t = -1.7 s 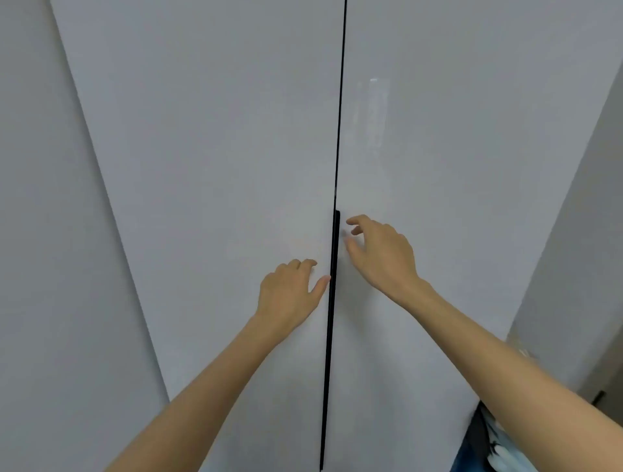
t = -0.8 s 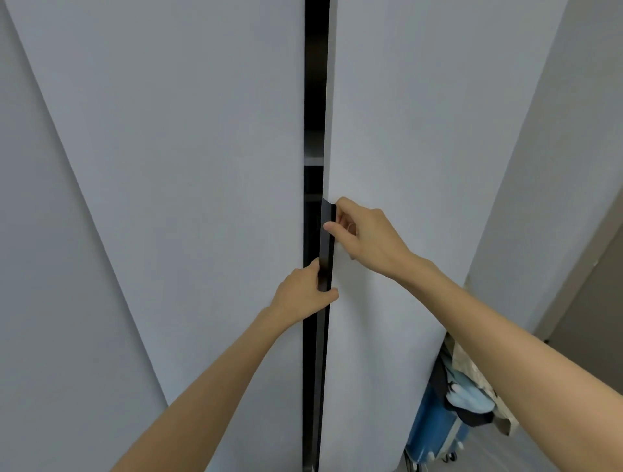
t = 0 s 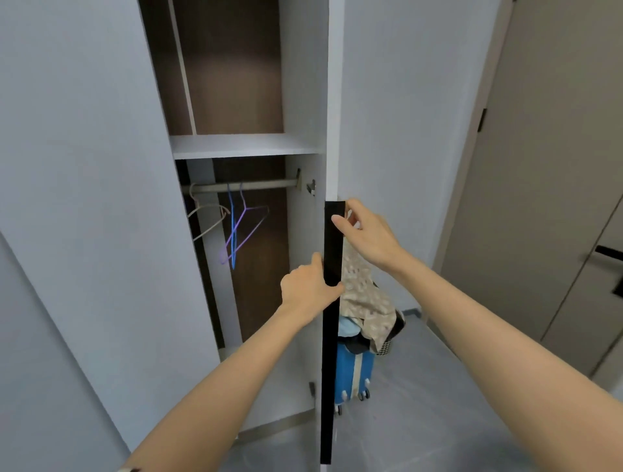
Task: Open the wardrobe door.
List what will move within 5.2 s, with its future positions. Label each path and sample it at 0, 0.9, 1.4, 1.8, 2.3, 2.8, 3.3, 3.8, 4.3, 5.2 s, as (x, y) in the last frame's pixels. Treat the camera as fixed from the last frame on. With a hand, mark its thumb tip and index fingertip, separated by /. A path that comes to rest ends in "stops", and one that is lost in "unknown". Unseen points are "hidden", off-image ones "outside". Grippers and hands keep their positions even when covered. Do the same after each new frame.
white wardrobe door with black handle: (333, 224) (355, 204) stops
plain white wardrobe door: (97, 224) (97, 224) (97, 224) (97, 224) (90, 158) (88, 174) (49, 184) outside outside outside
left hand: (344, 277)/(319, 261) (295, 269)/(270, 230) (185, 244)/(142, 212) (185, 195)/(131, 163) (188, 185)/(139, 150) (178, 198)/(126, 161) (121, 232)/(74, 197) outside outside (24, 312)/outside
right hand: (334, 214)/(341, 220) (341, 230)/(334, 225) (203, 211)/(198, 196) (173, 151)/(175, 132) (160, 127)/(168, 123) (141, 128)/(151, 124) (64, 138)/(70, 132) outside outside (63, 241)/(48, 222)

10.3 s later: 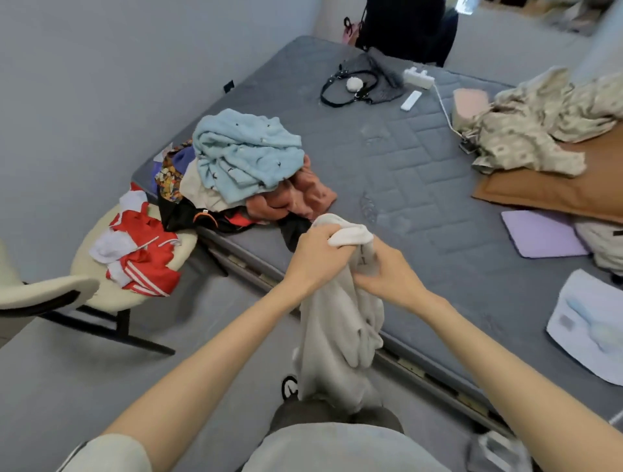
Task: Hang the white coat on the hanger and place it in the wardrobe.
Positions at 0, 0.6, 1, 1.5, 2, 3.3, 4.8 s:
white hooded coat with red stripes: (339, 316) (401, 306) (408, 333) (451, 364) (411, 328) (391, 306) (377, 274)
left hand: (356, 238)/(361, 245) (425, 262)/(406, 265) (380, 286)/(383, 285) (415, 341)/(424, 331) (376, 276)/(360, 266) (326, 210)/(333, 204) (326, 181)/(331, 176)
right hand: (351, 273)/(344, 245) (512, 282)/(498, 270) (485, 284)/(518, 314) (527, 281)/(576, 310) (504, 307)/(539, 312) (531, 306)/(524, 292) (384, 186)/(372, 183)

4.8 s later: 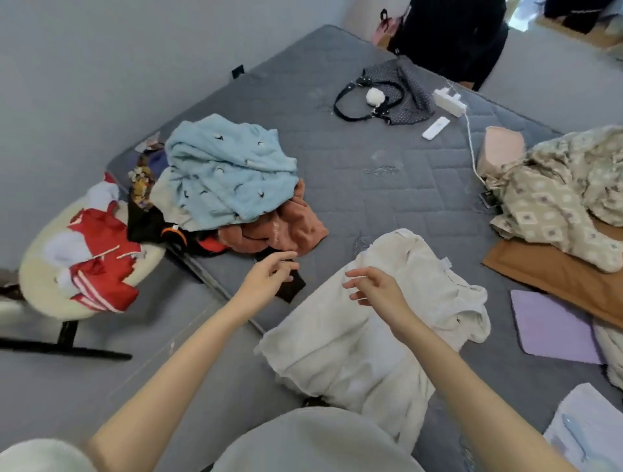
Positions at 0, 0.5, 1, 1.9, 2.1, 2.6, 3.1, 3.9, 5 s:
pale pink hanger: hidden hidden hidden hidden hidden hidden hidden outside (387, 380)
left hand: (287, 266)/(297, 255) outside unknown
right hand: (361, 284)/(346, 276) (29, 435)/outside outside unknown

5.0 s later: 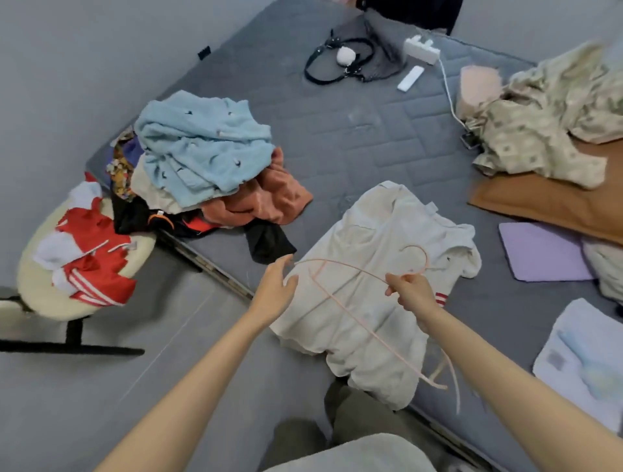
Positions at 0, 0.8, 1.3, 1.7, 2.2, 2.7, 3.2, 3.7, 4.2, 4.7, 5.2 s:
white hooded coat with red stripes: (370, 292) (370, 292) (365, 276) (368, 269) (377, 283) (373, 263) (373, 291) (366, 294) (378, 292) (371, 277) (360, 283)
pale pink hanger: (380, 307) (393, 254) (395, 255) (386, 248) (401, 257) (391, 231) (399, 244) (397, 243) (405, 238) (408, 212) (408, 212)
left hand: (295, 275)/(291, 253) (331, 228)/(325, 222) (330, 220)/(336, 218) (352, 226)/(358, 220) (353, 227)/(329, 213) (361, 226)/(366, 228) (352, 275)/(354, 278) (379, 272)/(391, 265) (394, 259)/(410, 258) (382, 255)/(383, 262) (364, 295)/(360, 304)
right hand: (387, 276)/(389, 293) (404, 239)/(399, 242) (411, 238)/(407, 243) (387, 225)/(381, 227) (403, 239)/(399, 240) (387, 210)/(389, 205) (392, 224)/(387, 224) (423, 284)/(440, 290) (462, 286)/(455, 281) (379, 270)/(371, 258) (401, 347)/(403, 326)

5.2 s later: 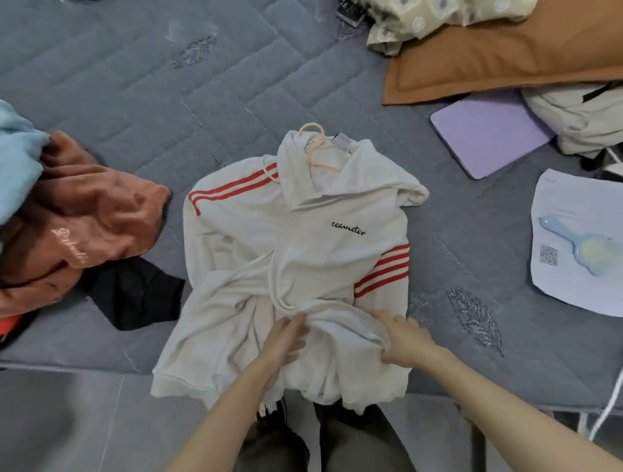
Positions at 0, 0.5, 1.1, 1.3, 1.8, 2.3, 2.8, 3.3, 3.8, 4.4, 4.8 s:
white hooded coat with red stripes: (297, 272) (303, 279) (303, 279) (303, 279) (306, 280) (324, 266) (314, 261) (316, 269) (313, 290) (311, 207) (305, 239)
left hand: (303, 311)/(306, 320) (252, 377)/(254, 358) (250, 323)/(249, 295) (281, 266)/(275, 241) (359, 206)/(351, 164) (320, 158)/(318, 158) (299, 138)/(279, 137) (284, 183)/(284, 169) (314, 191)/(313, 205) (262, 59)/(252, 50) (273, 203)/(271, 184)
right hand: (383, 351)/(373, 314) (294, 441)/(284, 421) (367, 330)/(358, 308) (391, 284)/(393, 265) (392, 272)/(390, 276) (464, 229)/(468, 223) (369, 160)/(382, 152) (358, 213)/(346, 208) (359, 225)/(382, 217) (357, 64)/(364, 25) (340, 195)/(331, 184)

